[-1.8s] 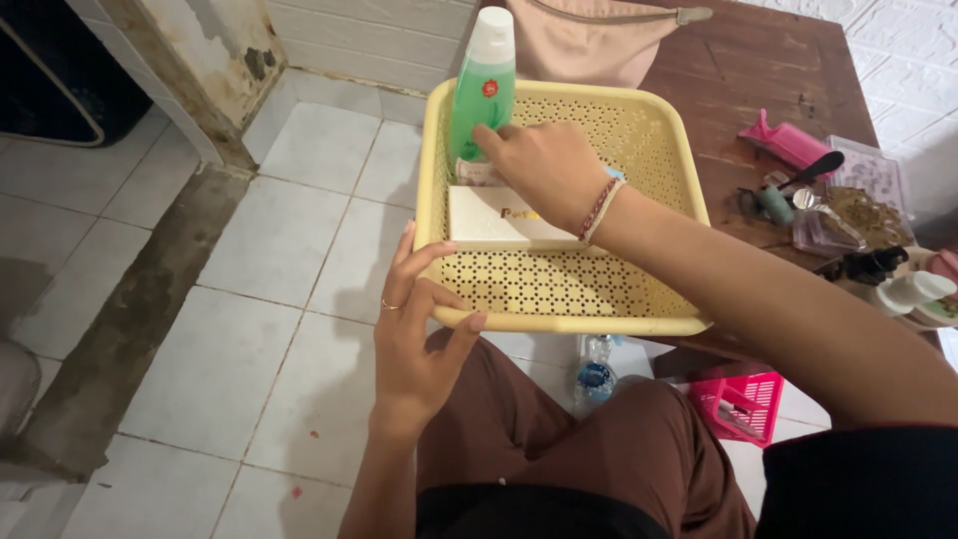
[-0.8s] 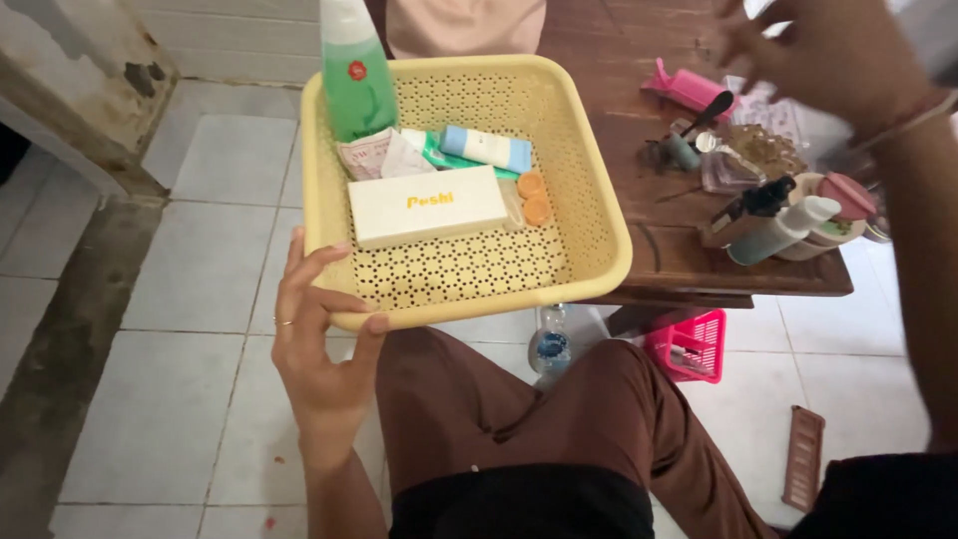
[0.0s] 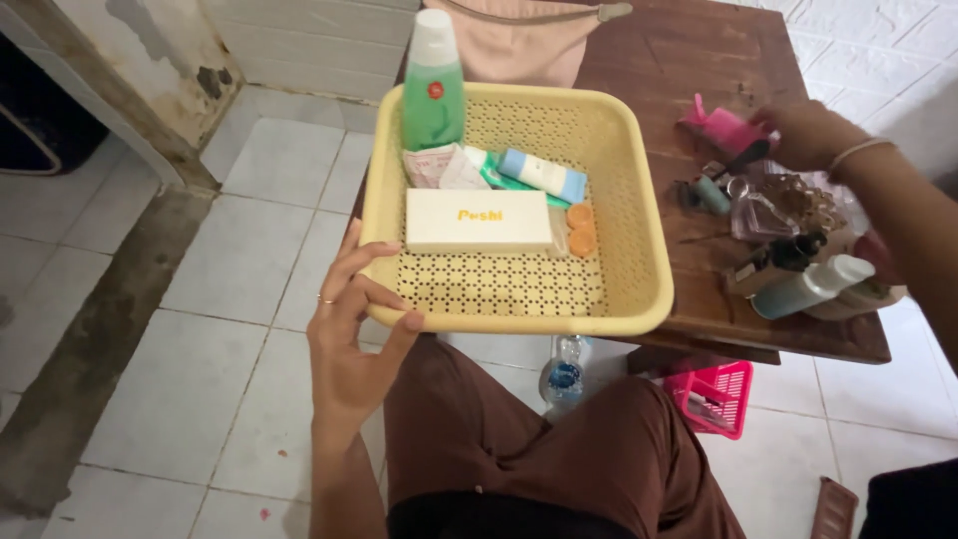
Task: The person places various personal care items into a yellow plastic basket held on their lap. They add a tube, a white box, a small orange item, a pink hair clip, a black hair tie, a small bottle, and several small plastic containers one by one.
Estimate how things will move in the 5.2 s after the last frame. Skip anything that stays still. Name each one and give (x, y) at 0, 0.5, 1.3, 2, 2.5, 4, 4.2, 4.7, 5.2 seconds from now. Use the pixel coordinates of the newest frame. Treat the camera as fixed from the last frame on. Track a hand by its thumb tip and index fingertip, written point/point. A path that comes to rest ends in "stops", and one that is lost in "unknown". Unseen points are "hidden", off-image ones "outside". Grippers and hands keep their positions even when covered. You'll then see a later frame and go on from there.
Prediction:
yellow plastic basket: (515, 214) (539, 220) (531, 217) (542, 217) (546, 215) (533, 213) (535, 215) (540, 218) (550, 213)
pink hair roller clip: (729, 130) (614, 113) (545, 179) (566, 176) stops
black hair clips: (733, 165) (733, 165) (733, 165) (733, 165) (713, 149) (452, 293) (450, 292) (475, 290) (475, 290)
left hand: (418, 306)/(400, 314) (439, 305)/(422, 311) (429, 304)/(419, 310) (439, 300)/(424, 310) (443, 301)/(431, 312) (445, 306)/(428, 308) (445, 304)/(427, 306) (441, 306)/(427, 308) (463, 310)/(450, 312)
right hand: (757, 151)/(743, 132) (636, 131)/(631, 114) (571, 195)/(551, 161) (758, 130)/(753, 103) (725, 125)/(722, 139) (469, 272)/(468, 270) (468, 273)/(469, 275) (565, 187)/(545, 182) (768, 281)/(745, 240)

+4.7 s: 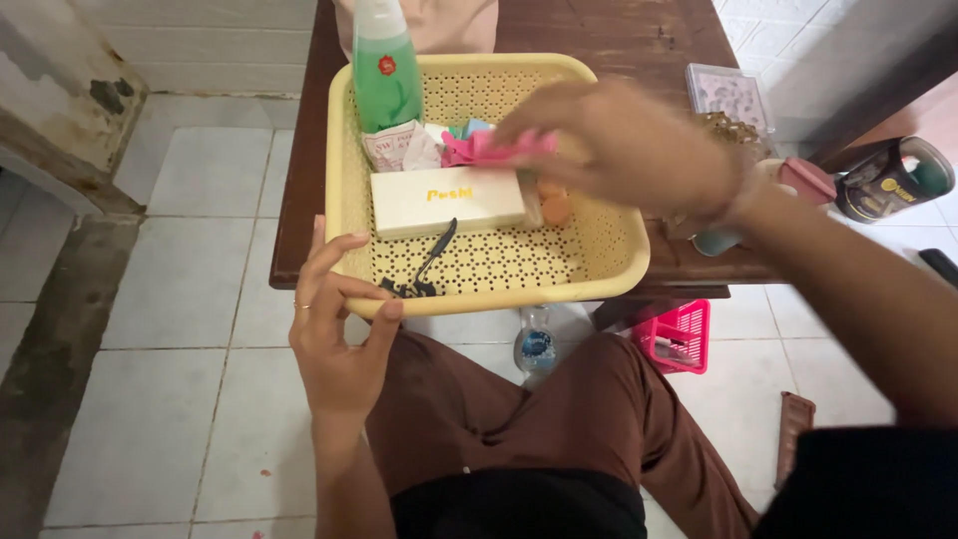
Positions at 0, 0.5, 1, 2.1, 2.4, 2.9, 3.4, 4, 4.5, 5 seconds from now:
black hair clips: (424, 269) (424, 269) (424, 269) (424, 269) (424, 269) (424, 269) (424, 269) (424, 269) (424, 269) (455, 266)
foundation bottle with black cap: (706, 199) (704, 200) (670, 112) (387, 214) (403, 221) (414, 244) (417, 243) (414, 241) (430, 237) (434, 238)
left hand: (395, 295)/(383, 299) (418, 295)/(407, 299) (417, 294)/(405, 302) (411, 311)/(403, 296) stops
right hand: (501, 153)/(482, 150) (714, 218)/(687, 182) (675, 134)/(663, 72) (387, 247)/(372, 200) (401, 238)/(403, 209) (438, 252)/(427, 221) (434, 249)/(408, 221) (417, 256)/(420, 221) (492, 256)/(459, 251) (459, 284)/(466, 266)

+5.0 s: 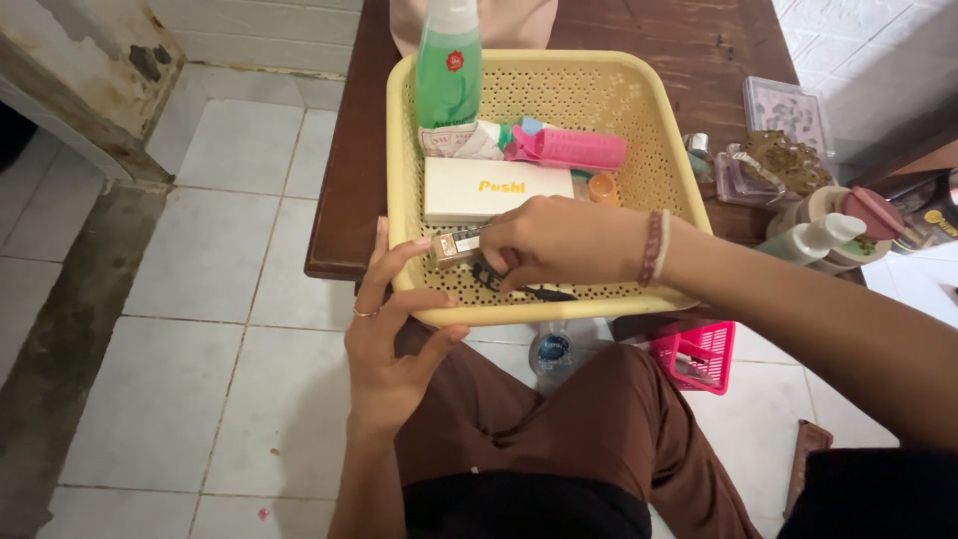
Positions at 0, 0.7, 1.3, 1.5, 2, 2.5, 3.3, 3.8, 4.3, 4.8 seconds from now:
pink hair roller clip: (572, 148) (573, 149) (557, 114) (561, 117) (569, 257) (590, 273) stops
brown spiral hair ties: (784, 160) (784, 160) (784, 160) (784, 160) (784, 160) (784, 160) (784, 160) (791, 147) (820, 62) (625, 179)
right hand: (500, 292)/(510, 275) (578, 191)/(574, 133) (562, 141)/(576, 96) (548, 109)/(578, 102) (597, 244)/(562, 226) (594, 241)/(588, 250) (789, 157)/(786, 123) (784, 164)/(805, 142) (790, 98)/(857, 32) (644, 195)/(617, 163)

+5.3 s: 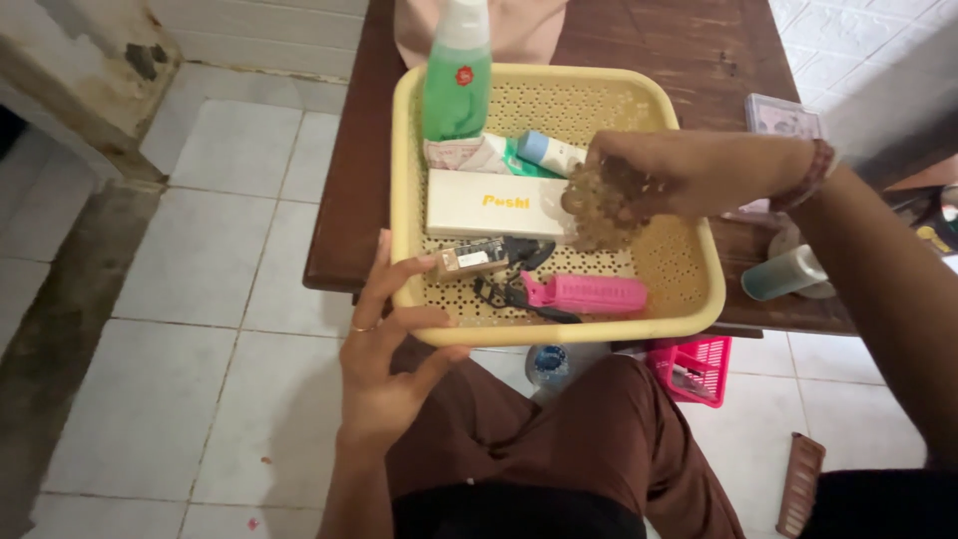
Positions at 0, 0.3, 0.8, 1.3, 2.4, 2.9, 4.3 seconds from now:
brown spiral hair ties: (608, 205) (591, 233) (593, 248) stops
lilac eyelash case with few lashes: (787, 195) (787, 195) (787, 195) (787, 195) (792, 167) (814, 106) (451, 197)
right hand: (634, 208)/(604, 188) (600, 264)/(598, 226) (601, 206)/(594, 159) (786, 148)/(773, 124) (772, 214)/(756, 143) (748, 156)/(750, 38) (447, 238)/(446, 162)

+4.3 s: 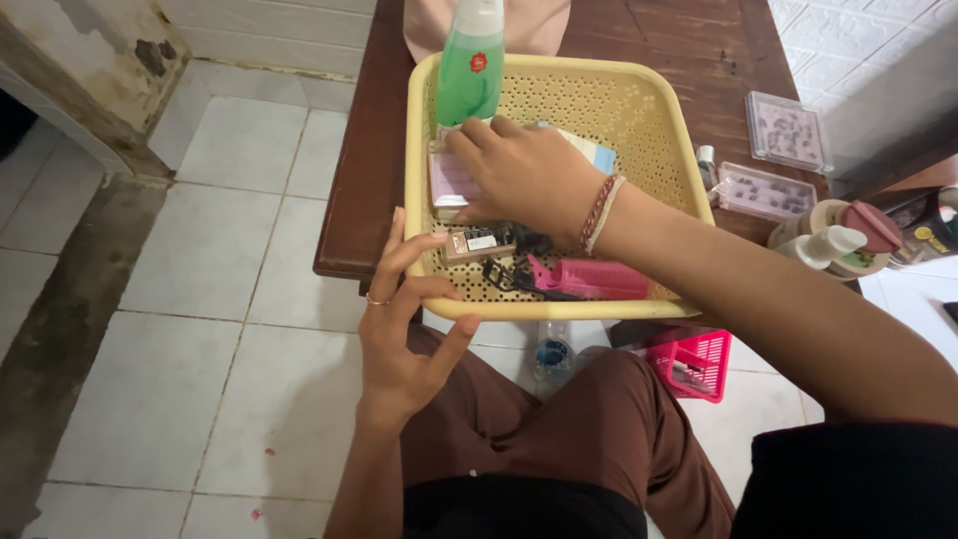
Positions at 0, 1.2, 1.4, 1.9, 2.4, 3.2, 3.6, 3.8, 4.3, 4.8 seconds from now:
lilac eyelash case with few lashes: (472, 177) (489, 182) (491, 183) (490, 186) (490, 189) (488, 187) (490, 198) stops
lilac eyelash case with many lashes: (766, 193) (766, 193) (766, 193) (766, 193) (766, 193) (766, 193) (766, 193) (766, 193) (760, 193) (742, 188)
right hand: (462, 222)/(463, 147) (499, 220)/(497, 153) (520, 221)/(519, 155) (549, 226)/(530, 159) (552, 226)/(529, 162) (544, 227)/(527, 155) (596, 172)/(575, 102) (797, 64)/(808, 45) (783, 211)/(766, 171) (751, 229)/(749, 180)

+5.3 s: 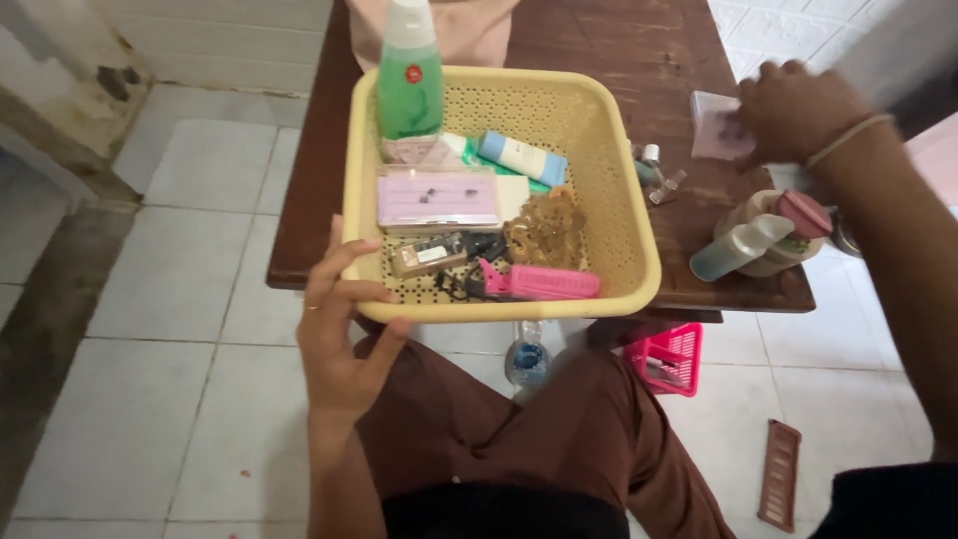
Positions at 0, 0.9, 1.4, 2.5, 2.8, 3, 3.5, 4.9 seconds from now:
yellow plastic basket: (497, 199) (483, 212) (479, 207) (493, 203) (502, 204) (505, 200) (504, 195) (491, 204)
lilac eyelash case with many lashes: (729, 132) (447, 189) (432, 195) (441, 193) stops
square clear eyelash case: (730, 128) (730, 128) (730, 128) (730, 128) (730, 128) (730, 128) (730, 123) (521, 77)
right hand: (732, 177)/(750, 103) (448, 230)/(450, 164) (422, 237)/(434, 170) (526, 122)/(537, 76) (741, 54)/(751, 42) (761, 93)/(776, 66) (712, 144)/(739, 81) (567, 78)/(485, 59)

